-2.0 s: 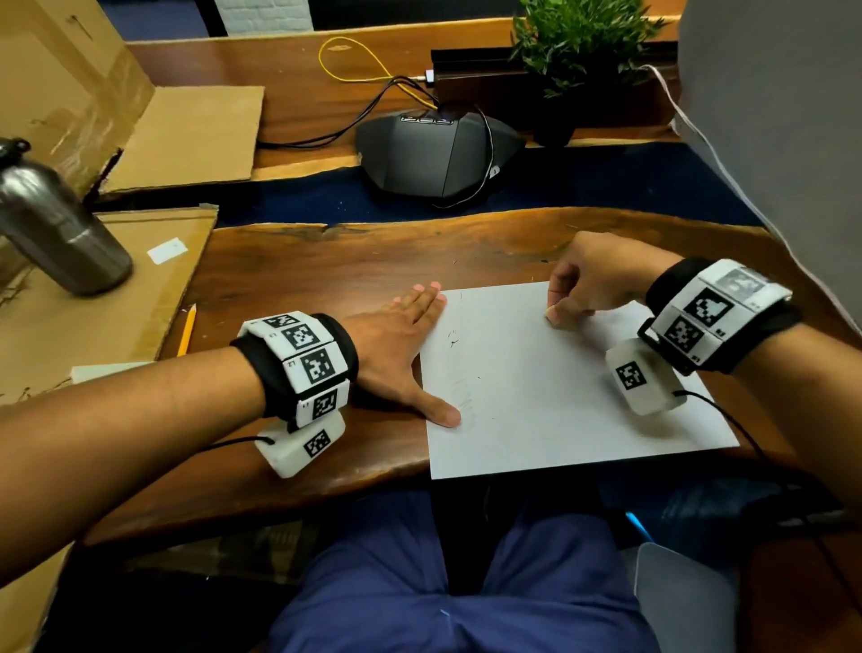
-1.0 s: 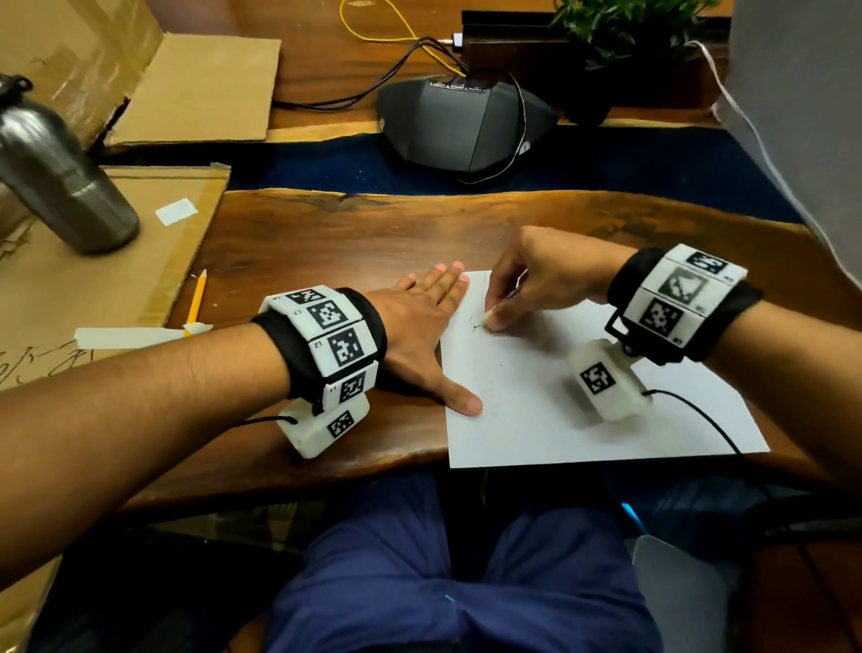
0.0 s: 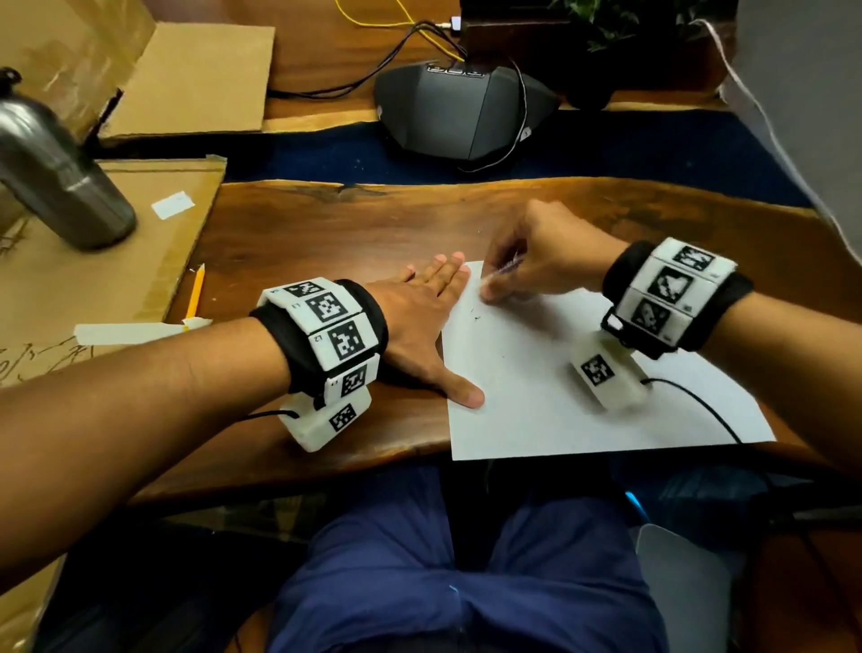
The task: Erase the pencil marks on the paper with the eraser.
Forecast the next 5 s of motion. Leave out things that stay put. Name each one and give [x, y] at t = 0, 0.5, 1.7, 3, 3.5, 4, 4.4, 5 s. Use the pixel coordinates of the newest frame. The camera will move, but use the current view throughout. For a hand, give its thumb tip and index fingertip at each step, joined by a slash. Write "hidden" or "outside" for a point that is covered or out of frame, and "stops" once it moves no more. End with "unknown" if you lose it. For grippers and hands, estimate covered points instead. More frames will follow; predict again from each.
white eraser with blue sleeve: [496, 277] [495, 324] [485, 304] [479, 335] [474, 315] [482, 266] [477, 270] [494, 318]
right hand: [482, 297]/[487, 285] [485, 344]/[486, 331] [473, 321]/[477, 308] [464, 356]/[469, 346] [470, 325]/[474, 312] [478, 275]/[488, 266] [470, 282]/[480, 272] [477, 336]/[485, 322]

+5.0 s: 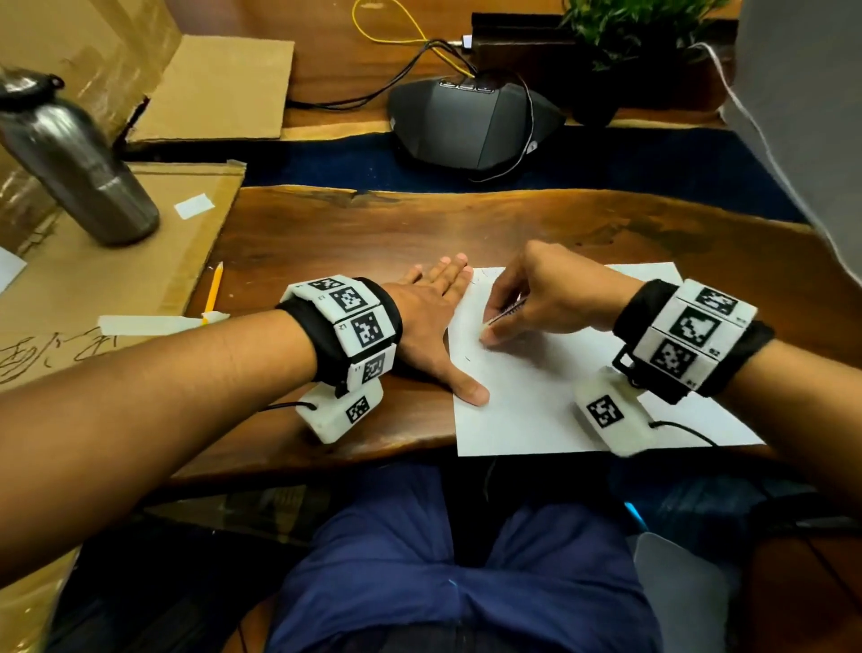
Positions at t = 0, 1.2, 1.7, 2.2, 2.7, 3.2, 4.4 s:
white eraser with blue sleeve: [498, 319] [492, 285] [504, 285] [503, 309] [505, 343] [504, 347] [496, 298]
right hand: [482, 336]/[490, 323] [482, 299]/[486, 285] [484, 303]/[491, 290] [485, 331]/[490, 318] [489, 368]/[492, 353] [490, 375]/[492, 361] [478, 318]/[485, 305]

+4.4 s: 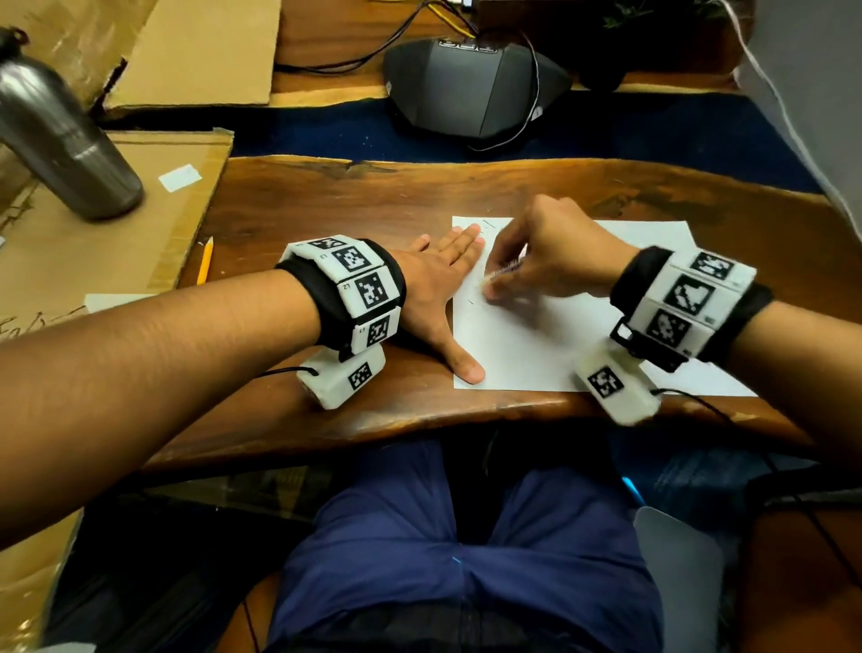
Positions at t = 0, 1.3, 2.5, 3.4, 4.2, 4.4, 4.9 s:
white eraser with blue sleeve: [501, 273] [492, 286] [532, 265] [528, 266] [500, 262] [488, 308] [494, 282]
left hand: [477, 375]/[479, 234] [478, 379]/[479, 235] [488, 291]/[475, 221] [505, 426]/[555, 346] [465, 361]/[488, 249] stops
right hand: [482, 294]/[489, 281] [472, 308]/[478, 292] [524, 276]/[535, 270] [521, 278]/[534, 268] [481, 282]/[490, 269] [474, 331]/[480, 320] [485, 295]/[491, 284]

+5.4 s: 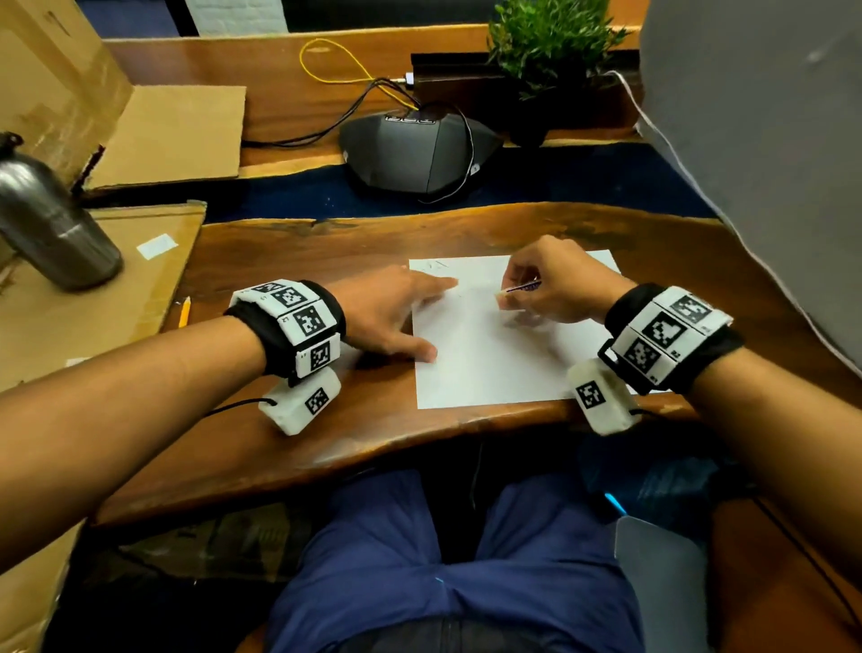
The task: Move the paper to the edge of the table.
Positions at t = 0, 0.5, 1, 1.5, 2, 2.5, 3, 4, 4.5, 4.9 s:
white paper sheet: [523, 329] [523, 329] [525, 323] [528, 308] [582, 199] [607, 120] [595, 111] [603, 191] [597, 143] [582, 153]
white eraser with blue sleeve: [519, 288] [570, 298] [559, 302] [572, 288] [684, 199] [694, 135] [686, 102] [708, 212] [706, 159] [647, 132]
left hand: [439, 347]/[454, 276] [469, 267]/[472, 251] [501, 305]/[477, 256] [475, 238]/[484, 241] [481, 164]/[484, 165] [466, 175]/[468, 172] [462, 173]/[464, 170] [500, 214]/[508, 193] [519, 147]/[519, 146] [506, 151]/[508, 147]
right hand: [496, 300]/[509, 299] [557, 299]/[571, 300] [551, 302]/[560, 300] [560, 289]/[571, 288] [674, 190]/[683, 198] [684, 128]/[689, 131] [678, 95]/[681, 97] [683, 176]/[690, 184] [698, 161]/[703, 153] [638, 107]/[631, 119]

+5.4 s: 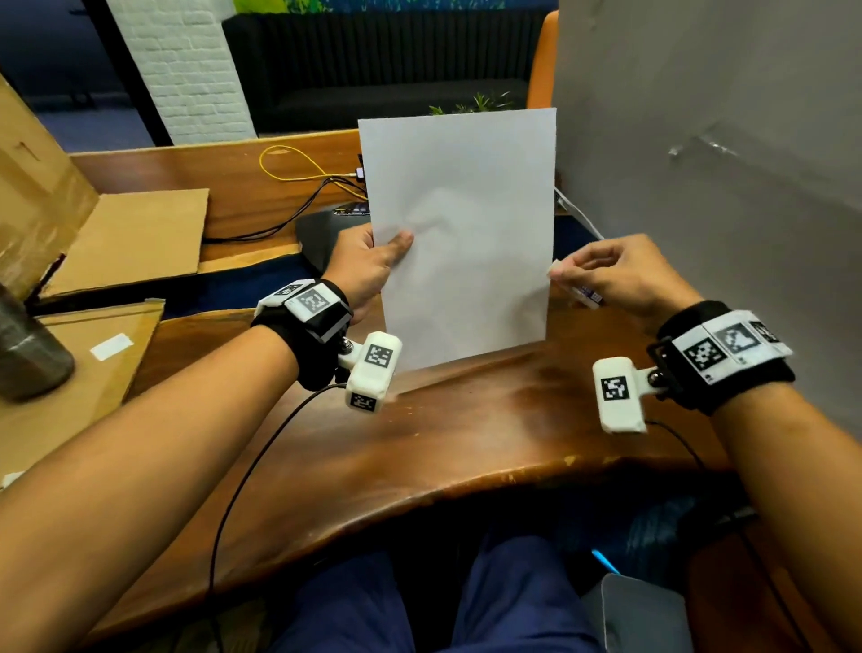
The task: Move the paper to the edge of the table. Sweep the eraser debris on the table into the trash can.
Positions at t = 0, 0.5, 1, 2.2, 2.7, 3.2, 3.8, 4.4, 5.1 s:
white paper sheet: [465, 238] [498, 204] [536, 221] [538, 272] stops
white eraser with blue sleeve: [576, 284] [583, 201] [589, 213] [548, 281] stops
left hand: [407, 238]/[414, 232] [430, 226]/[433, 218] [496, 267]/[489, 265] [484, 314]/[459, 293] [442, 359]/[423, 321] [435, 477]/[407, 392] [413, 362]/[405, 312] [479, 392]/[466, 332] [490, 383]/[482, 325]
right hand: [550, 268]/[557, 275] [570, 192]/[576, 197] [576, 214]/[587, 221] [556, 318]/[587, 297] [530, 302]/[567, 278] [583, 390]/[622, 344] [618, 416]/[641, 374] [622, 400]/[639, 380] [626, 397]/[640, 378]

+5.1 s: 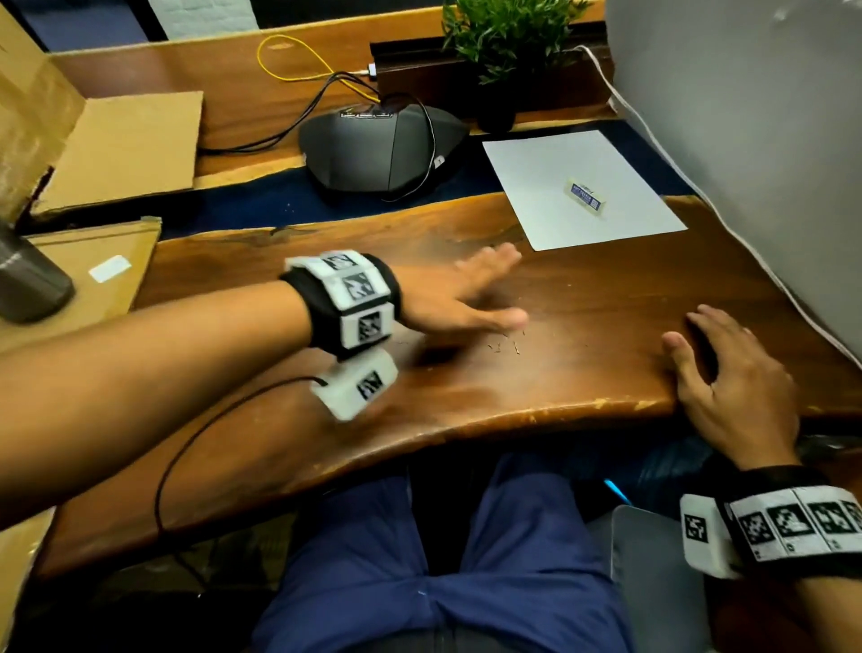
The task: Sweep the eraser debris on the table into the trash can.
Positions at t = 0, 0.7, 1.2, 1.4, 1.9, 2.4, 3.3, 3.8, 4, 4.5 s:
eraser debris: [506, 345] [506, 345] [506, 345] [546, 331] [568, 352] [568, 352] [568, 352] [568, 352] [568, 352] [583, 350]
left hand: [516, 315]/[510, 249] [551, 359]/[542, 280] [470, 433]/[427, 322] [590, 441]/[544, 326] [438, 401]/[383, 311] [636, 434]/[611, 320] [551, 322]/[531, 244] [625, 414]/[623, 314] [525, 400]/[463, 305] [660, 469]/[570, 340]
right hand: [674, 336]/[690, 314] [678, 331]/[690, 313] [682, 327]/[688, 315] [690, 327]/[690, 316] [694, 327]/[690, 317] [721, 327]/[700, 320] [715, 328]/[698, 323] [718, 327]/[701, 323] [717, 326]/[699, 327] [724, 327]/[699, 327]

